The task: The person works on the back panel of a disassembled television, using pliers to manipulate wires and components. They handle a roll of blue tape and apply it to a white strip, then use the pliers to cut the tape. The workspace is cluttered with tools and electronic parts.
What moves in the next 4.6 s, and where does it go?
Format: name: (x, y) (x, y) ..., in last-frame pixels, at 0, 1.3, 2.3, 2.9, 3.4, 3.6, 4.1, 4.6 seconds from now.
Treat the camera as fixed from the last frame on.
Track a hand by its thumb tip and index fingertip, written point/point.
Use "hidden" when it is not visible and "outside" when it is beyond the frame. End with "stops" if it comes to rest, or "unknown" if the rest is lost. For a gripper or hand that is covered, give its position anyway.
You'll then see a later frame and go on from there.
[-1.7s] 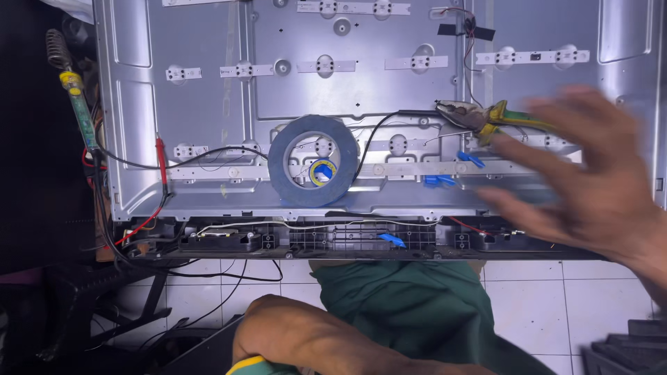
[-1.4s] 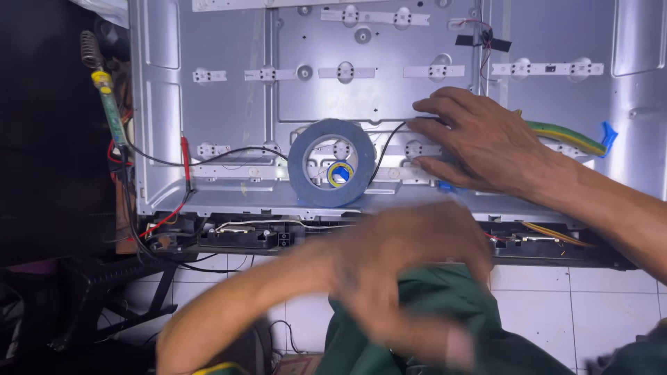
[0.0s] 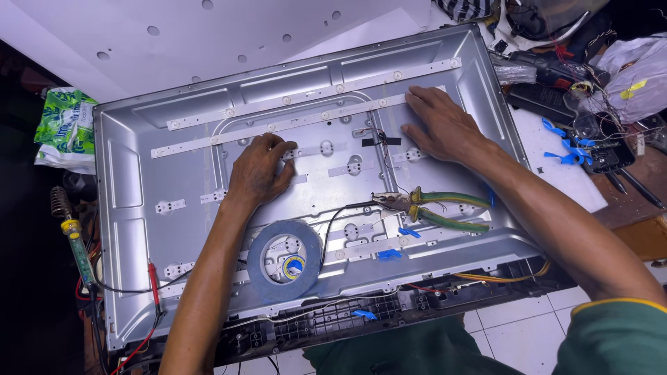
left hand: (290, 160)/(293, 147) (268, 141)/(262, 124) (269, 133)/(264, 124) (345, 211)/(345, 183) (379, 249)/(371, 225) (373, 294)/(371, 263) (391, 340)/(381, 318) (352, 312)/(344, 293)
right hand: (406, 126)/(405, 100) (403, 109)/(406, 100) (405, 111)/(404, 99) unknown

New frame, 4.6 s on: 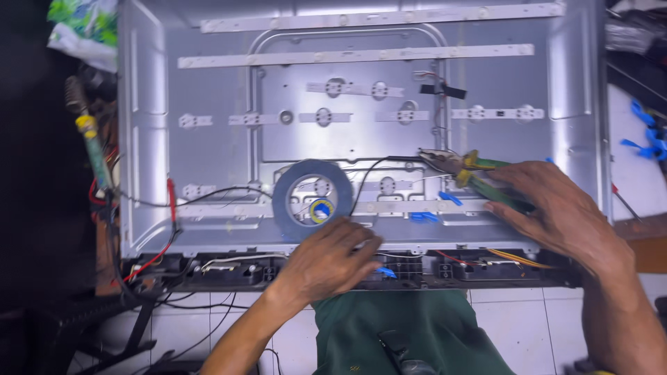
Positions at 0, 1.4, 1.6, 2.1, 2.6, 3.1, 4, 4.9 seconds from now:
left hand: (383, 263)/(377, 243) (397, 213)/(407, 185) (401, 211)/(408, 183) (402, 163)/(397, 132) outside outside outside (334, 103)/(352, 81)
right hand: (491, 209)/(487, 174) (497, 218)/(496, 180) (497, 214)/(495, 180) (500, 219)/(495, 181) (500, 216)/(497, 179) (506, 209)/(499, 174) (501, 218)/(495, 178) (497, 222)/(492, 185)

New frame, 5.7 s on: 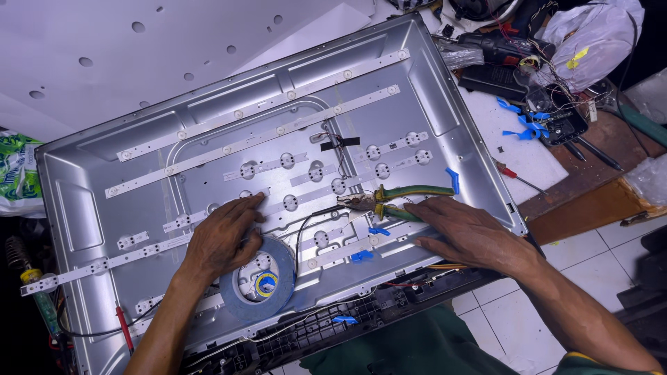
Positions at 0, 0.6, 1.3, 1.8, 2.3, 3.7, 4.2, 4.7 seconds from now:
green and yellow pliers: (390, 202) (389, 204) (492, 148) (481, 152) (431, 161) (485, 161) (463, 177) (404, 177)
long white LED strip with black dots: (235, 221) (237, 223) (222, 224) (209, 131) (198, 58) (229, 234) (253, 196) (265, 175)
left hand: (258, 228)/(260, 224) (323, 198)/(323, 186) (338, 184)/(335, 173) unknown
right hand: (418, 239)/(406, 208) (398, 220)/(404, 207) (474, 178)/(483, 173) (457, 180)/(491, 187) (423, 193)/(437, 184) (467, 183)/(473, 179) (452, 202)/(463, 198) (407, 205)/(407, 193)

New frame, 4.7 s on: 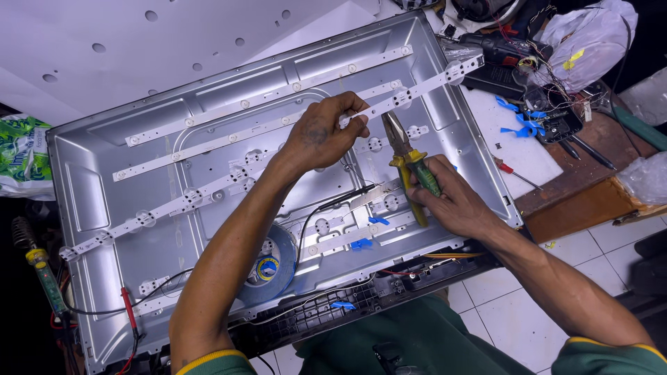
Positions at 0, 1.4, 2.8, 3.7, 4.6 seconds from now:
green and yellow pliers: (410, 167) (410, 156) (471, 165) (472, 167) (492, 160)
long white LED strip with black dots: (276, 158) (286, 176) (290, 149) (276, 150) (236, 165)
left hand: (364, 119)/(369, 119) (375, 128)/(383, 125) (374, 125)/(371, 116) (371, 113)/(370, 106) (342, 144)/(337, 133)
right hand: (412, 194)/(412, 183) (408, 186)/(405, 175) (465, 195)/(468, 179) (465, 196)/(468, 177) (479, 193)/(485, 170)

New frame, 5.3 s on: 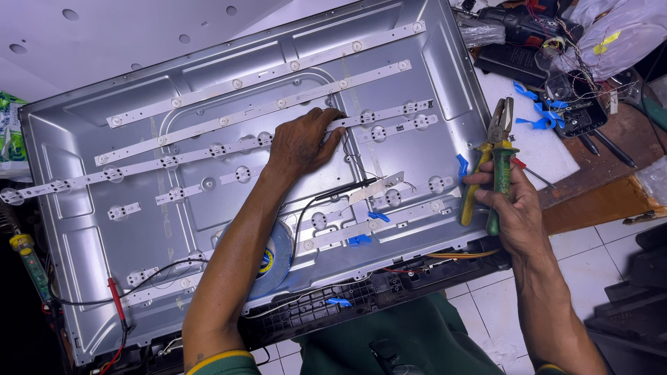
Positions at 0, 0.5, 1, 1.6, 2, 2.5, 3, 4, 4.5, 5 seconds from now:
green and yellow pliers: (494, 159) (491, 159) (489, 159) (488, 158) (499, 159) (496, 153) (494, 154) (500, 150) (470, 159) (463, 160)
long white LED strip with black dots: (224, 149) (223, 148) (212, 139) (207, 138) (225, 135) (221, 133) (205, 137) (212, 127) stops
left hand: (340, 129)/(338, 116) (340, 128)/(335, 114) (321, 103)/(314, 100) (312, 126)/(305, 76) (315, 118)/(310, 83) (314, 113)/(314, 96) (318, 110)/(313, 96) (320, 89)/(319, 97) (321, 106)/(315, 89) (341, 155)/(317, 111)
right hand: (479, 194)/(484, 166) (478, 194)/(481, 165) (477, 193)/(479, 165) (476, 193)/(477, 166) (479, 192)/(483, 165) (483, 188)/(484, 163) (475, 192)/(480, 161) (470, 182)/(492, 189) (452, 188)/(470, 193) (449, 185)/(455, 183)

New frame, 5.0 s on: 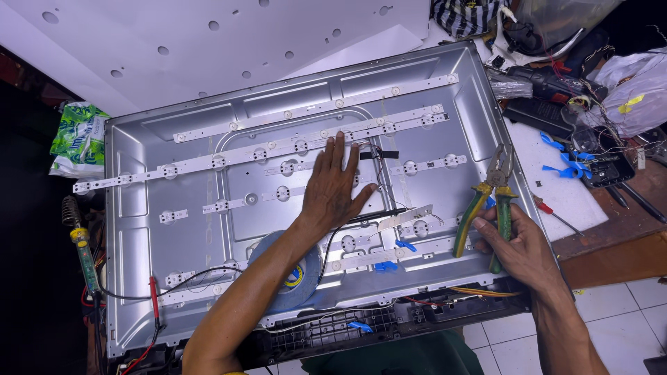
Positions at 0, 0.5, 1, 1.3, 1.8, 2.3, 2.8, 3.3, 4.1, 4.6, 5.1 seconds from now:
green and yellow pliers: (490, 200) (482, 203) (474, 209) stops
long white LED strip with black dots: (266, 152) (267, 154) (267, 157) (263, 160) (261, 165) (270, 179) (266, 182) (261, 182) (266, 181) stops
left hand: (374, 185)/(357, 144) (362, 176)/(341, 138) (357, 188)/(333, 148) (357, 188)/(332, 153) (350, 185)/(323, 152) (328, 177)/(323, 164) (330, 178)/(296, 142) (332, 179)/(298, 140) (283, 159)/(291, 148) (276, 155)/(292, 135) (287, 163)/(292, 135)
right hand: (477, 221)/(483, 220) (474, 220)/(475, 218) (474, 204)/(498, 203) (445, 122)/(443, 106) (436, 117)/(430, 110) (437, 129)/(430, 123) (441, 128)/(428, 121) (442, 127)/(426, 121) (439, 130)/(431, 119) (444, 127)/(426, 116) (438, 123)/(419, 111)

